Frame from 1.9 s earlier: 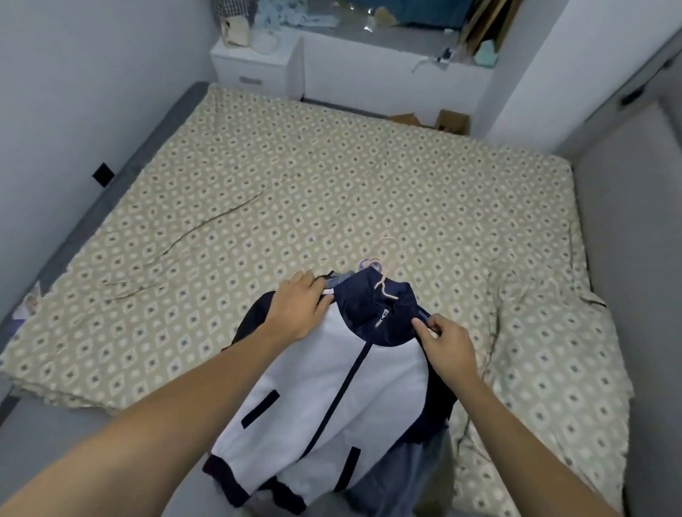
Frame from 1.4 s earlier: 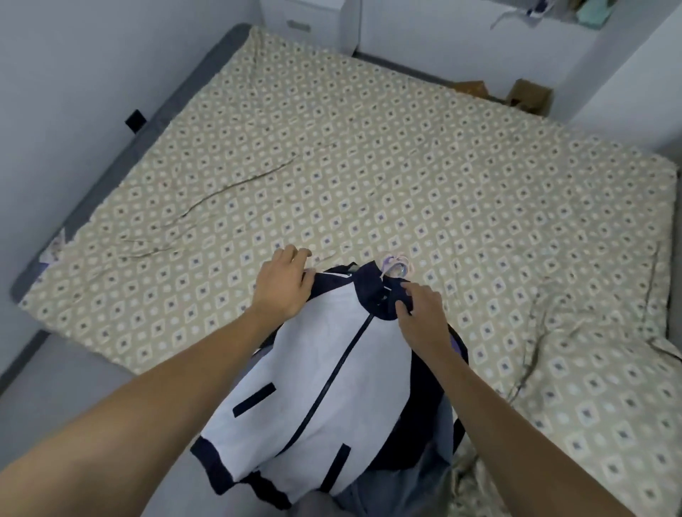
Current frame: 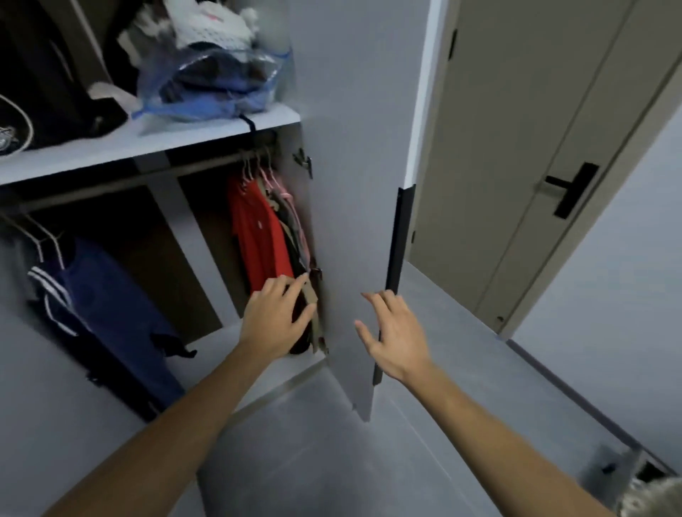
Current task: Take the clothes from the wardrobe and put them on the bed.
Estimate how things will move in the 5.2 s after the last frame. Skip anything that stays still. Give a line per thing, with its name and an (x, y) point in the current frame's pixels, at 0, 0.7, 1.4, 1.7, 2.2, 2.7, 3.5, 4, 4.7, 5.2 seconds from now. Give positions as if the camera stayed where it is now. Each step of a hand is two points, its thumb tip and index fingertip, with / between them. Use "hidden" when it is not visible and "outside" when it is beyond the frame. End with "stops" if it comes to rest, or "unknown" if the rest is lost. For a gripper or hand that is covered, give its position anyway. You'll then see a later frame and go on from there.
blue trousers on white hanger: (119, 320) (119, 320) (119, 320) (116, 306) (121, 308) (114, 309) (95, 385) outside outside outside
left hand: (312, 303)/(303, 277) (137, 287)/(115, 274) (72, 281)/(45, 269) (79, 276)/(59, 270) (72, 274)/(68, 277) (54, 262)/(46, 270) (25, 378)/(20, 398) outside outside unknown
right hand: (358, 318)/(366, 296) (198, 273)/(198, 251) (84, 254)/(79, 237) (77, 250)/(69, 234) (67, 256)/(53, 241) (55, 246)/(48, 240) (33, 315)/(65, 303) outside/(27, 468) outside unknown

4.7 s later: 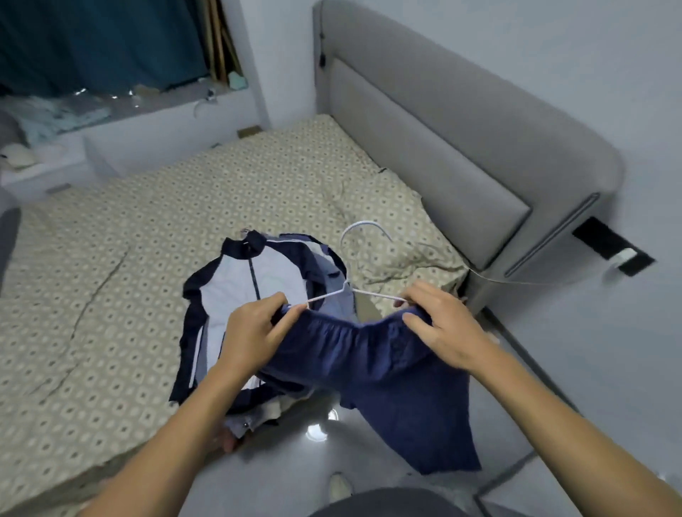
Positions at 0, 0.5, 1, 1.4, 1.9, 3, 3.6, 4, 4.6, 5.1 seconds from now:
blue trousers on white hanger: (368, 368) (261, 301) (242, 273) (258, 291) (282, 284) stops
left hand: (299, 302)/(274, 321) (192, 252)/(174, 276) (180, 224)/(179, 232) (205, 244)/(201, 251) (214, 224)/(210, 221) (608, 391)/(639, 365) unknown
right hand: (406, 315)/(408, 316) (284, 230)/(281, 228) (257, 202)/(253, 200) (261, 222)/(259, 222) (265, 208)/(266, 200) (672, 511)/outside unknown

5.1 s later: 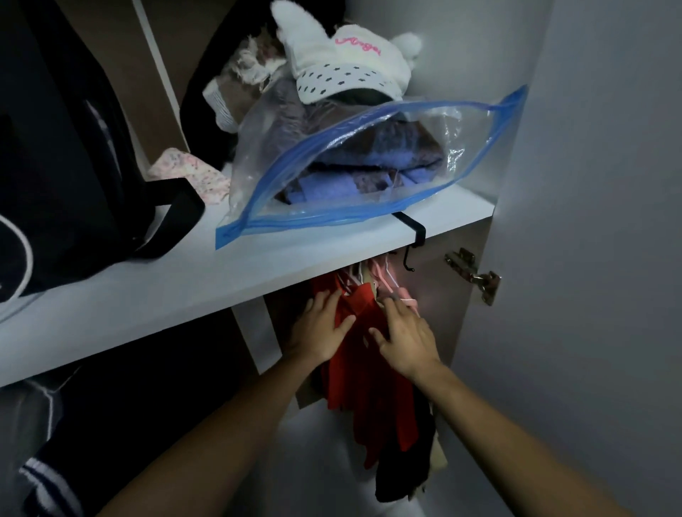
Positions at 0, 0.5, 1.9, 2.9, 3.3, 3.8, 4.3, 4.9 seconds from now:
red polo shirt on pink hanger: (364, 368) (370, 364) (365, 371) outside outside hidden hidden hidden
left hand: (352, 315)/(338, 286) (337, 287)/(325, 264) (297, 320)/(303, 312) outside unknown
right hand: (373, 332)/(382, 303) (404, 321)/(406, 302) (412, 307)/(420, 306) (289, 484)/(311, 483) outside unknown

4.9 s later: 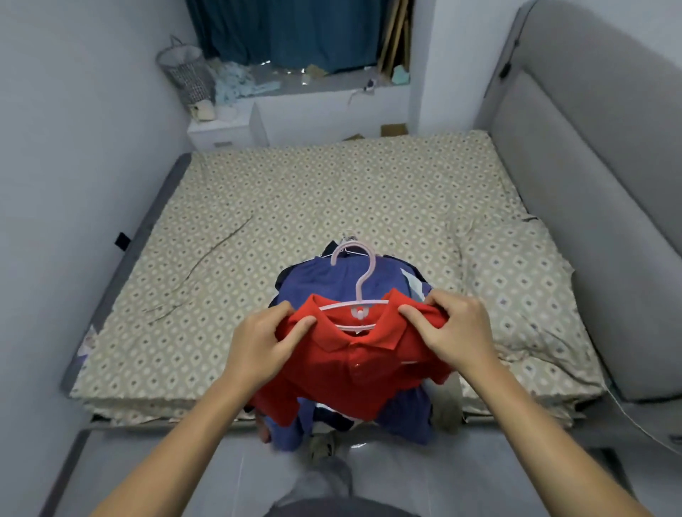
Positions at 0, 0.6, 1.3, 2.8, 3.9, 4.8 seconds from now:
red polo shirt on pink hanger: (350, 362) (333, 308) (349, 305) (312, 304) stops
left hand: (309, 316)/(289, 330) (300, 245)/(289, 256) (315, 244)/(309, 245) (96, 341)/(64, 338) unknown
right hand: (403, 306)/(431, 320) (357, 241)/(372, 251) (369, 245)/(372, 238) (169, 281)/(162, 262) unknown

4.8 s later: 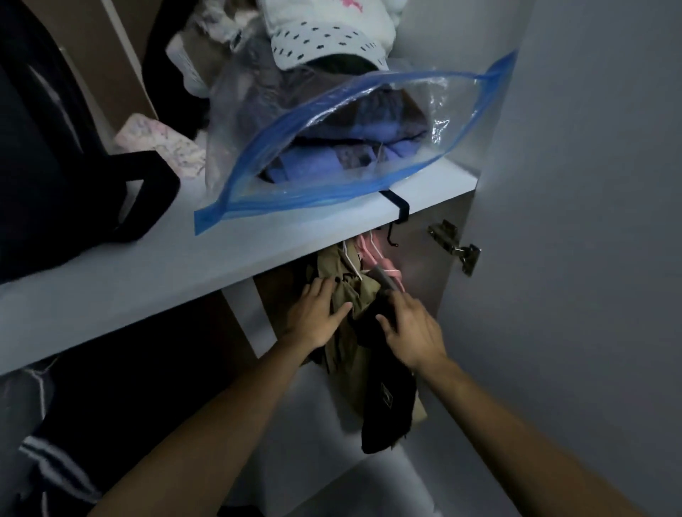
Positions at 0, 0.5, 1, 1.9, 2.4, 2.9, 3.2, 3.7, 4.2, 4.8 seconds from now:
khaki and black jacket on hanger: (360, 346) (359, 341) (364, 342) (334, 347) (332, 370) (300, 516) outside outside hidden hidden
left hand: (350, 301)/(333, 274) (357, 278)/(334, 241) (347, 279)/(328, 252) (283, 266)/(273, 276) (258, 334)/(244, 352) outside unknown
right hand: (380, 318)/(387, 299) (388, 309)/(385, 298) (396, 295)/(393, 273) (388, 270)/(389, 268) (380, 310)/(390, 318) (375, 449)/(388, 457) outside unknown

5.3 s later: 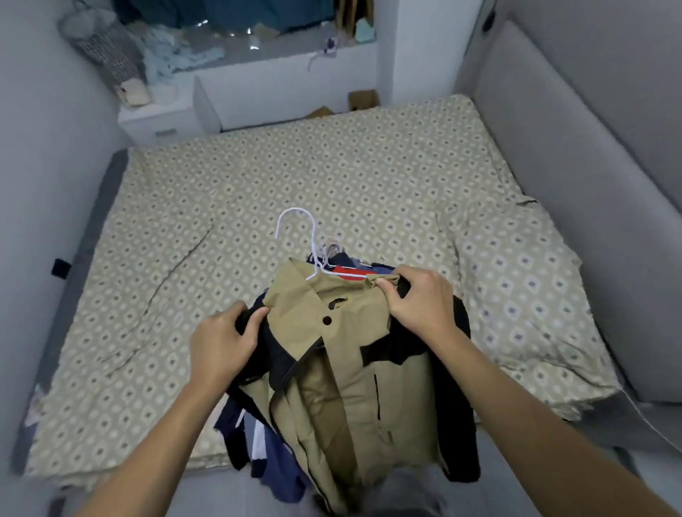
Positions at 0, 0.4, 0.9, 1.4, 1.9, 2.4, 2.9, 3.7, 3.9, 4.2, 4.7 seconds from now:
khaki and black jacket on hanger: (357, 384) (359, 376) (375, 380) (375, 380) (375, 380) hidden hidden hidden hidden hidden hidden
left hand: (261, 307)/(245, 330) (280, 272)/(266, 289) (299, 269)/(286, 262) (371, 262)/(371, 230) outside unknown
right hand: (379, 280)/(389, 282) (360, 255)/(367, 258) (374, 253)/(378, 242) (460, 295)/(483, 270) outside unknown

